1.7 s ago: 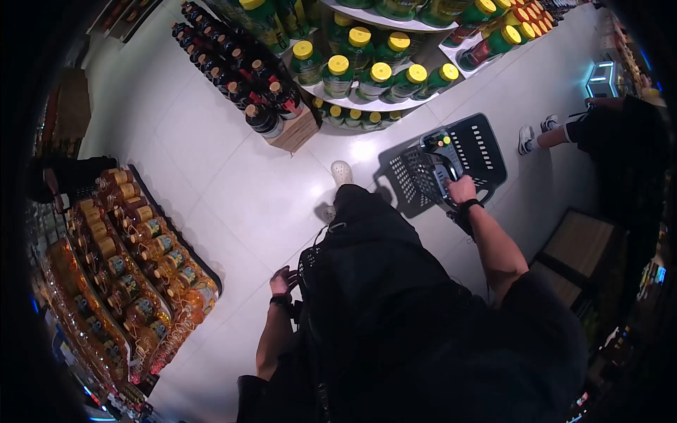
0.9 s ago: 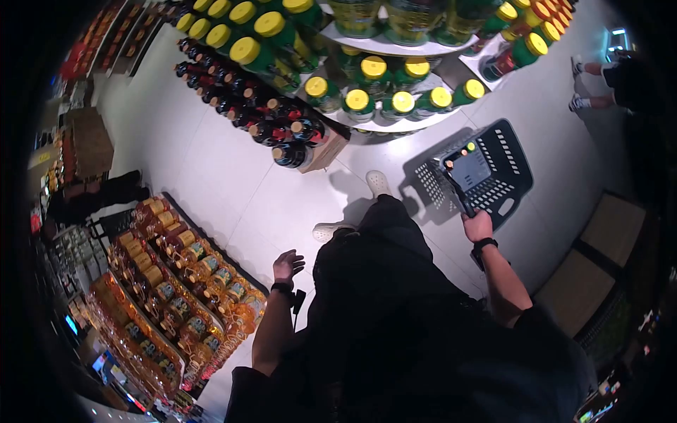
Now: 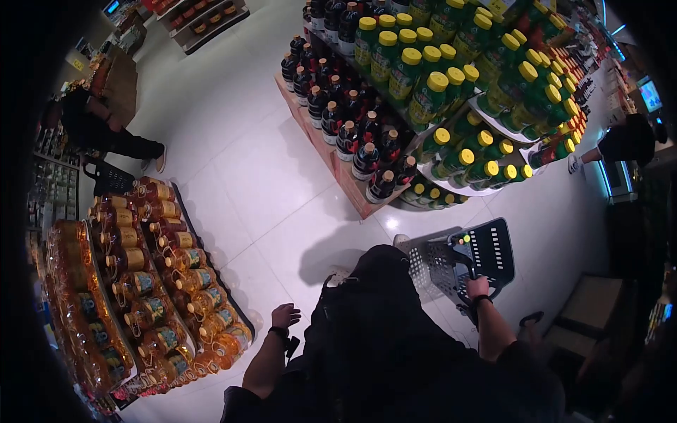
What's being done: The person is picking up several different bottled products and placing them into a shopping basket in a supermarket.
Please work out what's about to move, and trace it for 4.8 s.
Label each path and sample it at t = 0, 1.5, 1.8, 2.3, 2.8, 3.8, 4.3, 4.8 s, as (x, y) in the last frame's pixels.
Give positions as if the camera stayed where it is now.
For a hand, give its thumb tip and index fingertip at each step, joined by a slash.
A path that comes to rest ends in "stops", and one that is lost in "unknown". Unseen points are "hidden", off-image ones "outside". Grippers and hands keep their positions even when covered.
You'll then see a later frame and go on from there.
dark plastic shopping basket: (476, 259) (427, 260) (414, 256) (367, 253) (342, 233) (312, 193) (298, 175) (291, 164)
left hand: (290, 302)/(293, 301) (250, 179)/(254, 182) (227, 176)/(230, 178) (185, 186)/(189, 188) (181, 152)/(185, 154) (210, 69)/(213, 72) (206, 57)/(208, 61) (206, 64)/(208, 67)
right hand: (466, 277)/(471, 280) (385, 256)/(391, 259) (356, 246)/(359, 253) (277, 229)/(284, 237) (249, 188)/(254, 196) (237, 115)/(240, 123) (228, 98)/(231, 104) (226, 90)/(230, 97)

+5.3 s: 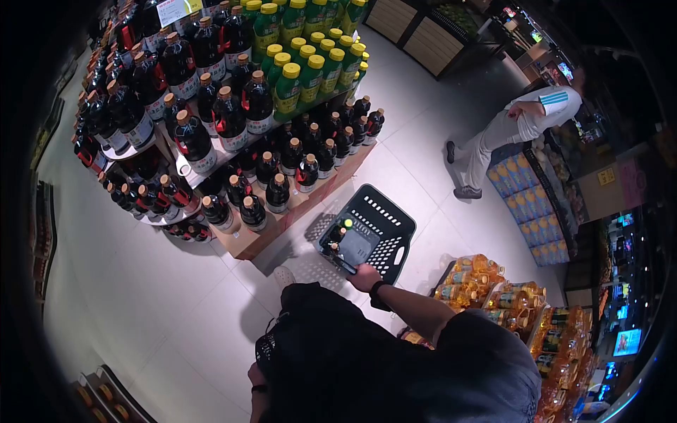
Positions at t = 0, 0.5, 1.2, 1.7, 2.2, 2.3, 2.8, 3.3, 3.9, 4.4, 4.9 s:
dark plastic shopping basket: (367, 235) (359, 249) (336, 247) (350, 258) stops
large soy sauce jug with red handle: hidden (324, 254) (303, 250) (316, 251) (316, 251) (316, 251) (322, 248) (327, 245) (312, 230) (232, 224) (195, 238)
slim dark sauce bottle with yellow and red label: hidden (335, 241) (318, 239) (327, 238) (327, 238) (327, 238) hidden hidden hidden hidden hidden
left hand: (260, 357)/(262, 356) (208, 335)/(212, 334) (168, 323)/(173, 324) (183, 301)/(187, 302) (208, 282)/(210, 282) (208, 290)/(210, 291) (234, 276)/(233, 280) (226, 270)/(225, 274) (214, 259)/(218, 255) (206, 228)/(219, 232) (176, 234)/(193, 232)
right hand: (349, 274)/(352, 270) (317, 282)/(326, 283) (278, 281)/(289, 277) (299, 255)/(302, 262) (323, 245)/(326, 248) (321, 243)/(323, 246) (318, 233)/(319, 239) (322, 236)/(328, 243) (324, 234)/(333, 230) (263, 220)/(268, 209) (216, 212)/(216, 206)

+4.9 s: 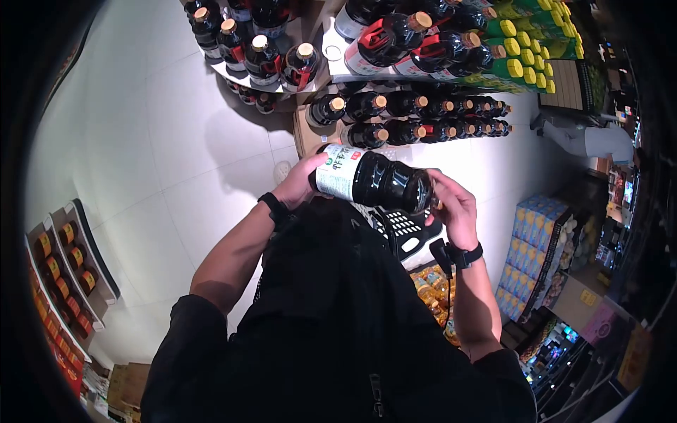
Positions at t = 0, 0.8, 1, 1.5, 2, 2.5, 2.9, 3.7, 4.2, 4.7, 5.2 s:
dark plastic shopping basket: (407, 224) (407, 224) (407, 224) (407, 224) (407, 224) (407, 224) (407, 224) (407, 224) (407, 224) (407, 224) (407, 204)
large soy sauce jug with red handle: (370, 179) (360, 182) (357, 182) (351, 192) (345, 188) (340, 176) (336, 158) (332, 147) (332, 142) (329, 131) (329, 131)
left hand: (327, 148)/(343, 148) (308, 156)/(330, 175) (299, 153)/(323, 157) (308, 150)/(334, 158) (304, 155)/(320, 145) (307, 164)/(311, 160) (306, 174)/(304, 168) (335, 162)/(328, 150) (336, 154)/(332, 141) (282, 164)/(285, 162) (251, 234)/(252, 230)
right hand: (439, 183)/(432, 167) (422, 161)/(414, 159) (415, 171)/(409, 162) (388, 233)/(385, 208) (387, 209)/(386, 196) (365, 177)/(364, 174) (338, 159)/(348, 143) (330, 142)/(341, 129) (331, 133)/(343, 121) (378, 170)/(387, 159) (402, 250)/(403, 245)

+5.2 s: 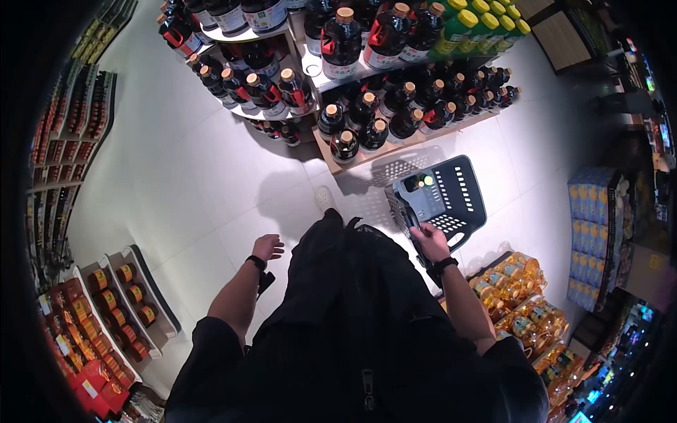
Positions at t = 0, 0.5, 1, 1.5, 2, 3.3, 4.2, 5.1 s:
dark plastic shopping basket: (439, 203) (448, 218) (423, 237) (366, 243) (322, 253) (219, 199) (163, 165) (149, 104)
slim dark sauce bottle with yellow and red label: (414, 184) (427, 209) (393, 226) hidden hidden hidden hidden hidden
left hand: (277, 235)/(279, 233) (274, 291)/(277, 287) unknown
right hand: (414, 227)/(418, 226) (416, 256)/(419, 257) (400, 275)/(404, 273) (344, 279)/(353, 277) (291, 290)/(298, 289) (181, 225)/(186, 229) (138, 180)/(140, 183) (127, 111)/(126, 115)

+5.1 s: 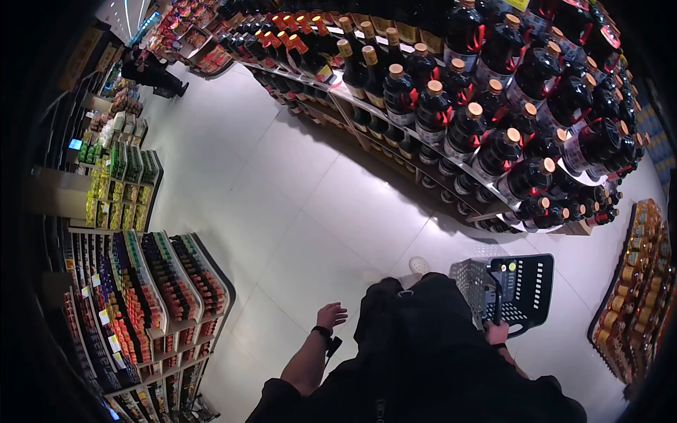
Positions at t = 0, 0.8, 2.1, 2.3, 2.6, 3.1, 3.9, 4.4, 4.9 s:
dark plastic shopping basket: (510, 293) (447, 276) (384, 192) (385, 193) (381, 196) (391, 203) (405, 232) stops
left hand: (337, 304)/(340, 301) (250, 235)/(255, 235) (257, 105)/(261, 107) (255, 106)/(259, 108) (256, 107)/(260, 110) (265, 108)/(269, 111) (294, 113)/(296, 116) (299, 114)/(297, 116) (301, 118)/(299, 120)
right hand: (487, 322)/(487, 326) (400, 273)/(398, 277) (313, 152)/(313, 157) (313, 152)/(315, 157) (314, 151)/(319, 157) (322, 152)/(322, 158) (402, 196)/(400, 198) (417, 193)/(421, 202) (420, 196)/(419, 201)

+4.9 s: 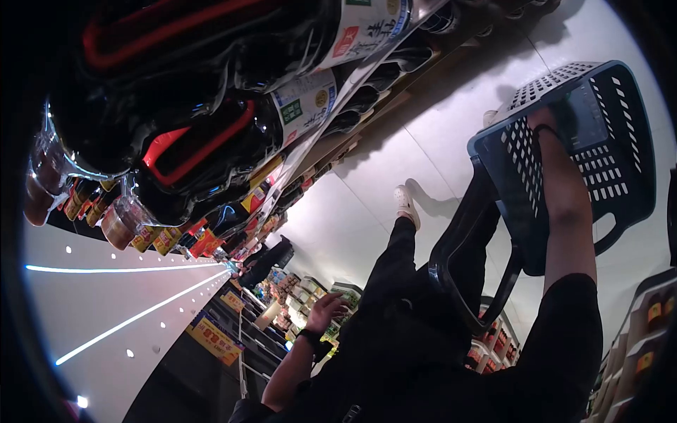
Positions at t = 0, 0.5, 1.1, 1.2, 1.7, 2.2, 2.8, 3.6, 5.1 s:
slim dark sauce bottle with yellow and red label: (525, 141) (531, 141) (356, 385) (298, 404) (238, 360) (246, 336) (245, 332) (253, 329) (228, 287)
left hand: (338, 299)/(342, 293) (327, 291)/(333, 282) (316, 282)/(320, 270) (308, 292)/(310, 281) (245, 307)/(256, 307) (250, 302)/(270, 312) (251, 311)/(253, 302) (262, 287)/(268, 287) (256, 273)/(263, 245)
right hand: (525, 103)/(531, 105) (534, 146)/(539, 143) (438, 390)/(455, 371) outside/(385, 420) (246, 390)/(246, 381) (233, 350)/(241, 347) (228, 344)/(235, 342) (250, 343)/(247, 339) (219, 277)/(219, 274)

